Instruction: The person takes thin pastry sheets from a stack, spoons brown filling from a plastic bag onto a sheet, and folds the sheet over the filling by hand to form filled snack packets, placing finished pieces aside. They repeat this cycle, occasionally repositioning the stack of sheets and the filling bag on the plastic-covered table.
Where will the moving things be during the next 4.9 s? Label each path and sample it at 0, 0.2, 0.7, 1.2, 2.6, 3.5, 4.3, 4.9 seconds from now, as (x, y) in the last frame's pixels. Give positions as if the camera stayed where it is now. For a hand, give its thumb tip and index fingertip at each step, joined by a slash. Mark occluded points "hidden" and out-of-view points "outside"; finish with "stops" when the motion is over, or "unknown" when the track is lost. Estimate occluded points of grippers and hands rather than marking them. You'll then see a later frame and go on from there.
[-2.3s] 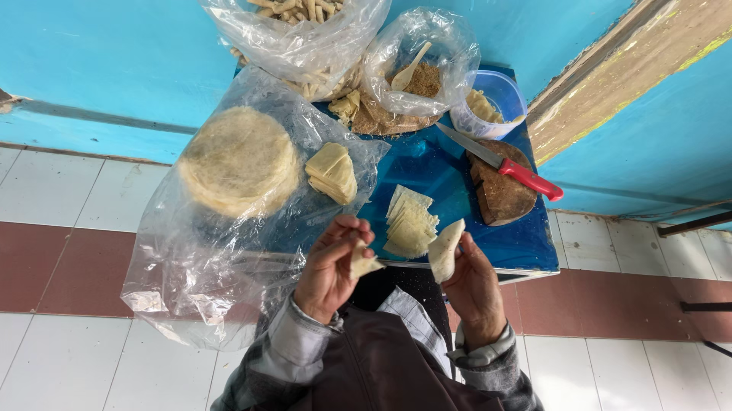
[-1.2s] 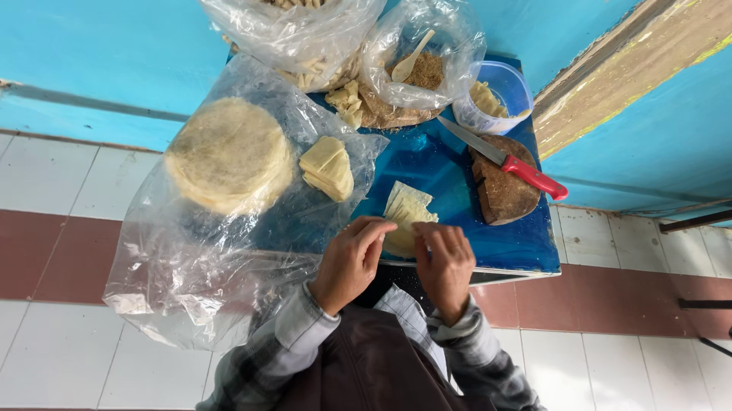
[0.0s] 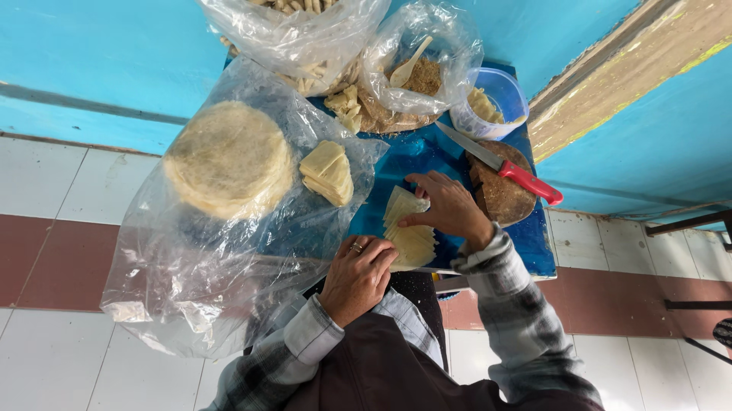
thin triangular pastry sheet: (412, 247) (411, 245) (411, 244) (413, 245) (415, 207) stops
left hand: (388, 265)/(393, 251) (389, 265)/(394, 253) (388, 263)/(394, 251) (390, 265)/(394, 251) (404, 236)/(405, 220) (411, 255)/(409, 235) (414, 251)/(414, 227) (407, 256)/(410, 232)
right hand: (402, 222)/(410, 180) (398, 223)/(406, 198) (401, 229)/(403, 200) (400, 235)/(398, 211) (485, 116)/(484, 97) (477, 166)/(480, 131) (472, 181)/(456, 164) (446, 239)/(412, 223)

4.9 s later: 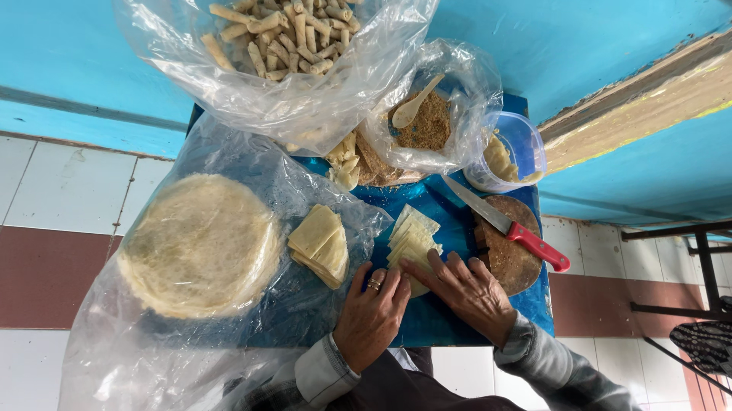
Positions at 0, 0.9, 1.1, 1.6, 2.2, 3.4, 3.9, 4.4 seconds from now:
left hand: (400, 298)/(404, 273) (404, 299)/(405, 277) (404, 299)/(404, 277) (402, 296)/(401, 277) (400, 300)/(400, 281) (399, 283)/(399, 269) (399, 285)/(400, 271) (400, 292)/(400, 274)
right hand: (441, 278)/(406, 263) (452, 227)/(412, 202) (450, 221)/(414, 191) (435, 284)/(407, 265) (437, 247)/(406, 222) (517, 189)/(506, 158) (502, 195)/(514, 162) (444, 122)/(441, 117)

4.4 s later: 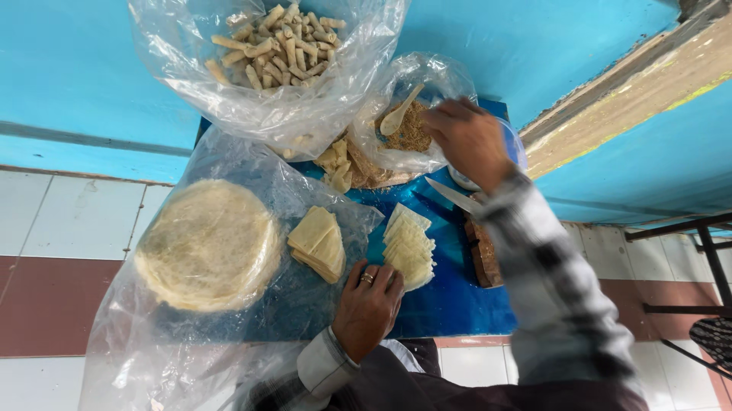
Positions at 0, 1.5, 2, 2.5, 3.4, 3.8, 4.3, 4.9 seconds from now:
small cream plastic spoon: (399, 113) (397, 138) (429, 129) (439, 173) (421, 271) (424, 270) (418, 272) (412, 142)
left hand: (401, 294)/(399, 276) (377, 296)/(374, 286) (381, 291)/(375, 284) (381, 286)/(368, 282) (398, 278)/(388, 260) (394, 278)/(385, 264) (380, 288)/(368, 285) (388, 285)/(375, 281)
right hand: (430, 130)/(427, 126) (405, 128)/(404, 132) (431, 127)/(433, 123) (449, 171)/(448, 166) (433, 274)/(419, 261) (431, 283)/(418, 266) (432, 284)/(419, 267) (432, 162)/(440, 142)

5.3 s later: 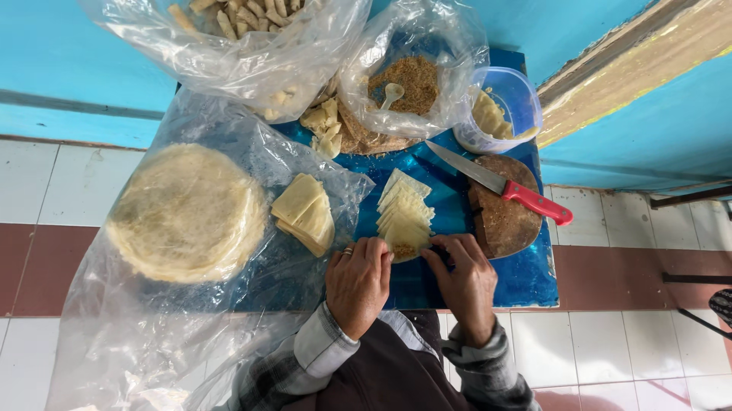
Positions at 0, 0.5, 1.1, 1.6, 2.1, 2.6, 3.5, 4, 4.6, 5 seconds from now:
left hand: (391, 254)/(382, 256) (392, 257)/(387, 246) (396, 263)/(391, 251) (400, 264)/(399, 251) (395, 261)/(393, 241) (389, 266)/(394, 240) (394, 264)/(395, 251) (393, 254)/(392, 249) (398, 254)/(397, 244) (391, 245)/(388, 242)
right hand: (425, 253)/(435, 242) (425, 253)/(432, 247) (427, 265)/(432, 257) (422, 258)/(428, 249) (412, 262)/(422, 244) (405, 274)/(408, 251) (416, 261)/(405, 249) (412, 269)/(409, 248) (403, 247)/(406, 234) (407, 250)/(406, 240)

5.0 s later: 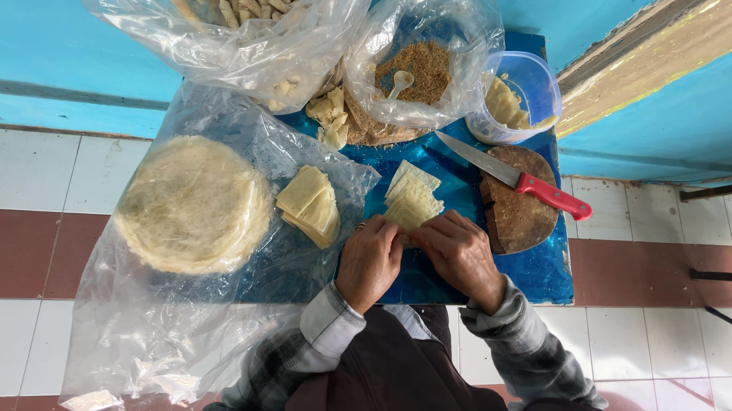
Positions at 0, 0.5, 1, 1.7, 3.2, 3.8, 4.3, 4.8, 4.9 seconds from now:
thin triangular pastry sheet: (407, 231) (410, 228) (410, 219) (406, 211) hidden hidden hidden hidden hidden
left hand: (400, 238)/(398, 235) (398, 237)/(400, 231) (399, 236)/(403, 225) (395, 228)/(399, 213) (411, 239)/(404, 232) (406, 240)/(399, 225) (405, 240)/(400, 226) (399, 233)/(391, 218) (401, 231)/(392, 223)
right hand: (417, 243)/(416, 233) (419, 240)/(418, 230) (412, 225)/(416, 217) (417, 222)/(415, 214) outside (509, 84)/(511, 74) (439, 100)/(426, 96) (419, 99)/(415, 102) (418, 85)/(417, 87)

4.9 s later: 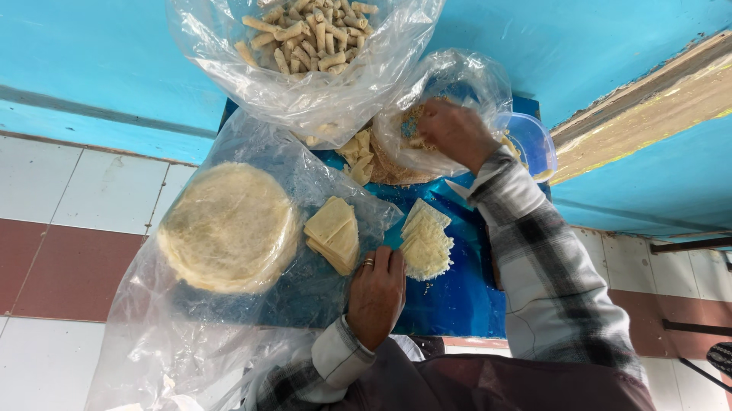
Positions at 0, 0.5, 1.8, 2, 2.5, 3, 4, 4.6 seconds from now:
small cream plastic spoon: (419, 139) (430, 121) (438, 244) (438, 246) (434, 248) (478, 197) (427, 123) (427, 123)
right hand: (425, 131)/(424, 132) (433, 113)/(438, 111) (441, 247)/(445, 239) (441, 249)/(445, 241) (442, 251)/(445, 243) (490, 190)/(493, 179) (435, 270)/(439, 262) (419, 284)/(418, 258)

